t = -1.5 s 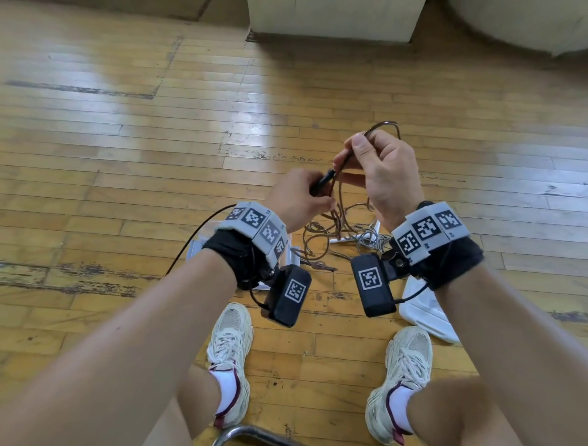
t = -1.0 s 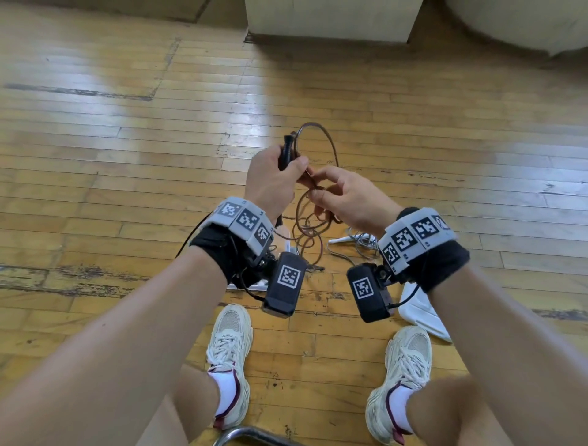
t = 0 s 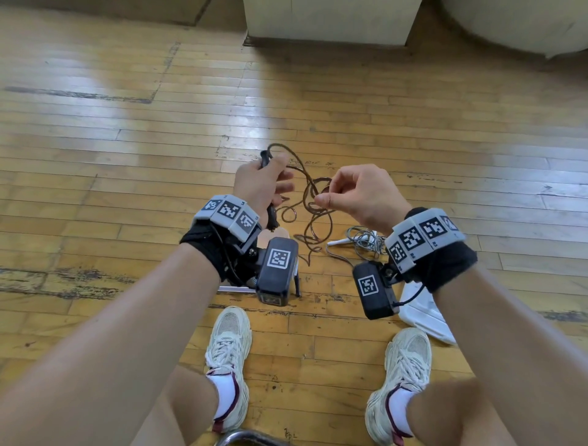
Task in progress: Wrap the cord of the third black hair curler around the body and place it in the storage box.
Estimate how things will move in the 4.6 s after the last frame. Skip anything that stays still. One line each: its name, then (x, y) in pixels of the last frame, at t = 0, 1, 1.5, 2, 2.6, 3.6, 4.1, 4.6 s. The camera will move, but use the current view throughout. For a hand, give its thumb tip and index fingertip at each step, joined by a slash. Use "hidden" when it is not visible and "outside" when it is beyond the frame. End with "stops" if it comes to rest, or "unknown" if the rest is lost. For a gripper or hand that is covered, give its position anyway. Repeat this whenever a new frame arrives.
black-handled jump rope with brown cord: (269, 187) (268, 182) (284, 188) (296, 196) (264, 188) (290, 188) (296, 179) (288, 196)
left hand: (287, 158)/(287, 169) (278, 156)/(287, 163) (313, 169)/(312, 176) (321, 174)/(324, 184) (276, 145)/(285, 161) (313, 165)/(319, 167) (314, 153)/(320, 156) (305, 167)/(304, 176)
right hand: (313, 200)/(329, 199) (323, 195)/(322, 179) (344, 159)/(337, 165) (343, 145)/(331, 157) (321, 171)/(316, 187) (327, 175)/(331, 158) (332, 202)/(327, 201) (374, 186)/(387, 208)

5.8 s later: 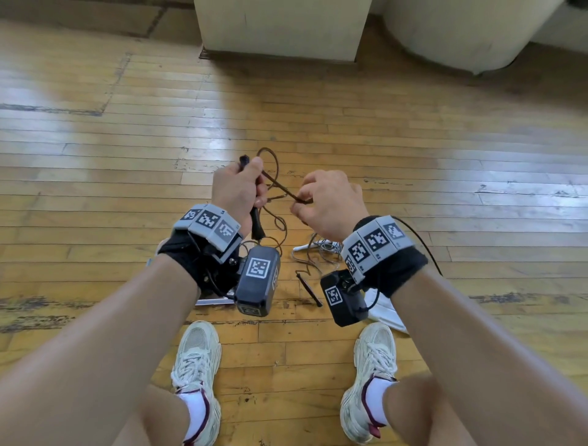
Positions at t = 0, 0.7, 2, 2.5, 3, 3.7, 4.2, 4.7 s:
black-handled jump rope with brown cord: (251, 197) (256, 212) (273, 219) (267, 202) (259, 225) (268, 207) (285, 233) (270, 241)
left hand: (257, 162)/(258, 172) (280, 179)/(277, 189) (308, 213)/(296, 190) (279, 178)/(280, 171) (289, 184)/(291, 194) (278, 173)/(281, 178) (301, 201)/(307, 211) (292, 222)/(297, 220)
right hand: (289, 202)/(295, 203) (287, 192)/(275, 193) (336, 159)/(326, 164) (292, 162)/(287, 174) (319, 151)/(306, 163) (280, 212)/(278, 214) (343, 147)/(333, 152) (312, 212)/(298, 166)

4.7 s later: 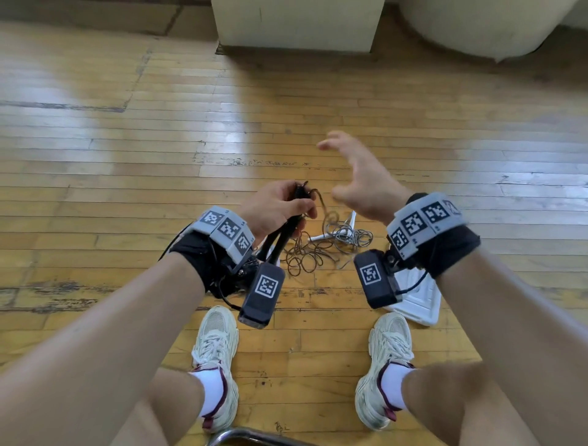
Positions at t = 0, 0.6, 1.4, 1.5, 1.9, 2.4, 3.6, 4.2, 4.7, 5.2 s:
black-handled jump rope with brown cord: (288, 223) (288, 201) (277, 188) (278, 186) (268, 172) (275, 168) (293, 207) (288, 196) (294, 188) (305, 233)
left hand: (310, 205)/(315, 203) (297, 210)/(289, 209) (288, 153)/(292, 170) (298, 151)/(290, 170) (263, 136)/(268, 150) (266, 136)/(269, 150) (314, 213)/(292, 211) (311, 200)/(294, 198) (316, 193)/(316, 187) (314, 238)/(304, 228)
right hand: (329, 195)/(315, 150) (311, 187)/(310, 197) (307, 179)/(301, 191) (298, 182)/(291, 195) (289, 181)/(295, 196) (295, 181)/(291, 187) (296, 203)/(304, 198) (320, 178)/(323, 187) (327, 169)/(323, 186) (311, 208)/(316, 210)

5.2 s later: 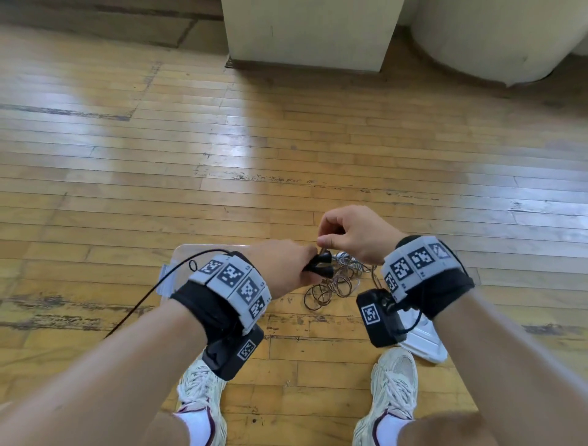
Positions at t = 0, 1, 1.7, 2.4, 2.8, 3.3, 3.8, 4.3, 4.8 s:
black-handled jump rope with brown cord: (308, 267) (296, 217) (294, 223) (310, 209) (294, 202) (336, 207) (343, 217) (339, 202) (332, 207)
left hand: (318, 273)/(307, 260) (310, 225)/(300, 225) (310, 191)/(321, 220) (318, 213)/(306, 197) (304, 201)/(288, 194) (350, 211)/(338, 201) (352, 222)/(353, 201) (345, 202)/(351, 207) (336, 187)/(356, 201)
right hand: (316, 239)/(321, 242) (317, 220)/(317, 226) (319, 198)/(305, 193) (327, 192)/(325, 193) (320, 203)/(316, 214) (365, 207)/(356, 216) (377, 206)/(371, 219) (363, 203)/(347, 217) (363, 190)/(355, 187)

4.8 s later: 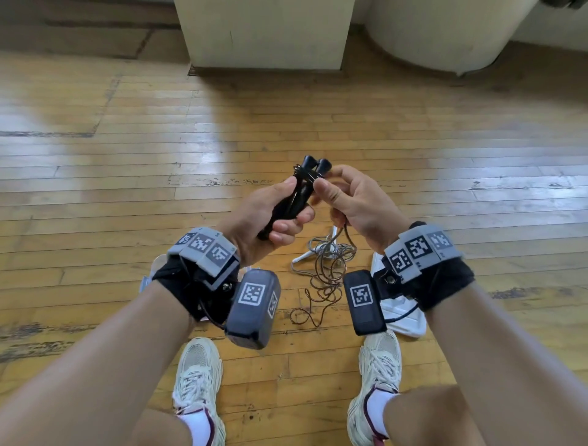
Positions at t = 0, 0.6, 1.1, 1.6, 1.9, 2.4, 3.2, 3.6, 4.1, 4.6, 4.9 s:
black-handled jump rope with brown cord: (294, 199) (293, 196) (282, 197) (285, 189) (273, 177) (286, 195) (262, 186) (276, 190) (281, 202) (289, 208) (286, 200)
left hand: (294, 180)/(315, 191) (296, 197)/(298, 198) (287, 177)/(297, 199) (277, 179)/(285, 204) (266, 165)/(278, 188) (288, 183)/(305, 208) (257, 181)/(267, 201) (273, 181)/(287, 193) (280, 183)/(293, 207) (293, 201)/(301, 214) (287, 211)/(297, 210)
right hand: (319, 180)/(314, 179) (311, 186)/(311, 181) (304, 172)/(291, 182) (299, 169)/(290, 179) (302, 170)/(286, 161) (299, 177)/(288, 180) (291, 189)/(292, 203) (301, 185)/(291, 177) (300, 186)/(300, 173) stops

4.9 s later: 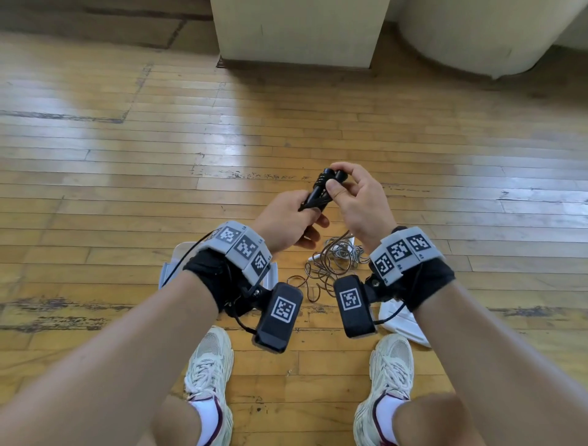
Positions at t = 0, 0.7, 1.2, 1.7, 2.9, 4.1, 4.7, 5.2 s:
black-handled jump rope with brown cord: (315, 198) (304, 179) (314, 181) (317, 184) (313, 184) (313, 186) (321, 193) (313, 195)
left hand: (316, 209)/(325, 208) (307, 177)/(310, 177) (312, 168)/(330, 186) (319, 189)/(316, 196) (315, 197)/(313, 190) (314, 183)/(327, 192) (332, 230)/(313, 189) (315, 207)/(307, 206)
right hand: (328, 181)/(331, 168) (332, 179)/(336, 181) (332, 174)/(314, 156) (328, 176)/(337, 168) (328, 174)/(329, 170) (327, 172)/(319, 167) (321, 181)/(330, 187) (311, 181)/(318, 186)

